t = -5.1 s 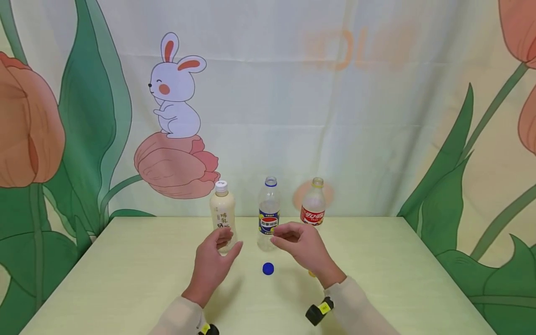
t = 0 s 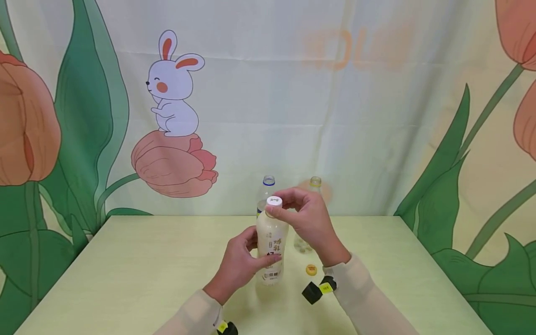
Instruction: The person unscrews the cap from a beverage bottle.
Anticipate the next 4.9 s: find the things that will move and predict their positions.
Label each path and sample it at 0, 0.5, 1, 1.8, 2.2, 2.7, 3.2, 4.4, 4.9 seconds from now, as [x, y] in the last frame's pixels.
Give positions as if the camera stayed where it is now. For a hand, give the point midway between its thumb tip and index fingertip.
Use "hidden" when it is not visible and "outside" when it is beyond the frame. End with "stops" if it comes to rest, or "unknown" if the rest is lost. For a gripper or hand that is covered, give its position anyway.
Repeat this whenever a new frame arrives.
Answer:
white bottle cap: [274, 202] [273, 203] [272, 203] [274, 214] [271, 207] stops

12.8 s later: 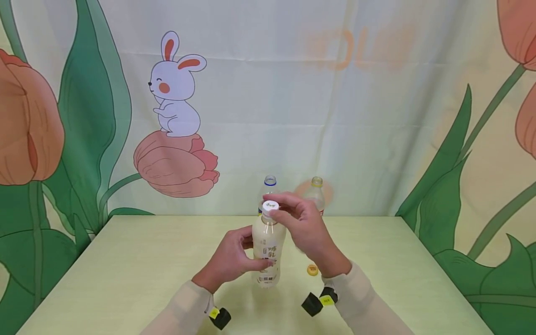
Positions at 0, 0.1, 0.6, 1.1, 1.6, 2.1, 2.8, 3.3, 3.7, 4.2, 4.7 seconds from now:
cream milk tea bottle: [268, 247] [268, 247] [268, 246] [268, 246] [268, 246] [267, 246] [267, 245] [267, 246] [267, 246] [265, 246] [247, 238]
left hand: [266, 239] [266, 239] [267, 239] [266, 239] [266, 239] [265, 239] [266, 238] [266, 240] [266, 240] [263, 240] [247, 231]

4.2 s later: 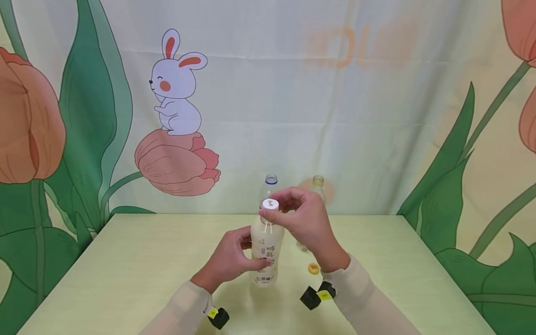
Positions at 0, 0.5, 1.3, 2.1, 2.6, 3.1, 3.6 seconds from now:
cream milk tea bottle: [266, 245] [248, 237] [227, 220] [224, 215] stops
white bottle cap: [270, 205] [264, 207] [228, 258] [221, 269] stops
left hand: [265, 239] [249, 230] [229, 212] stops
right hand: [261, 202] [255, 204] [225, 250] [220, 259] stops

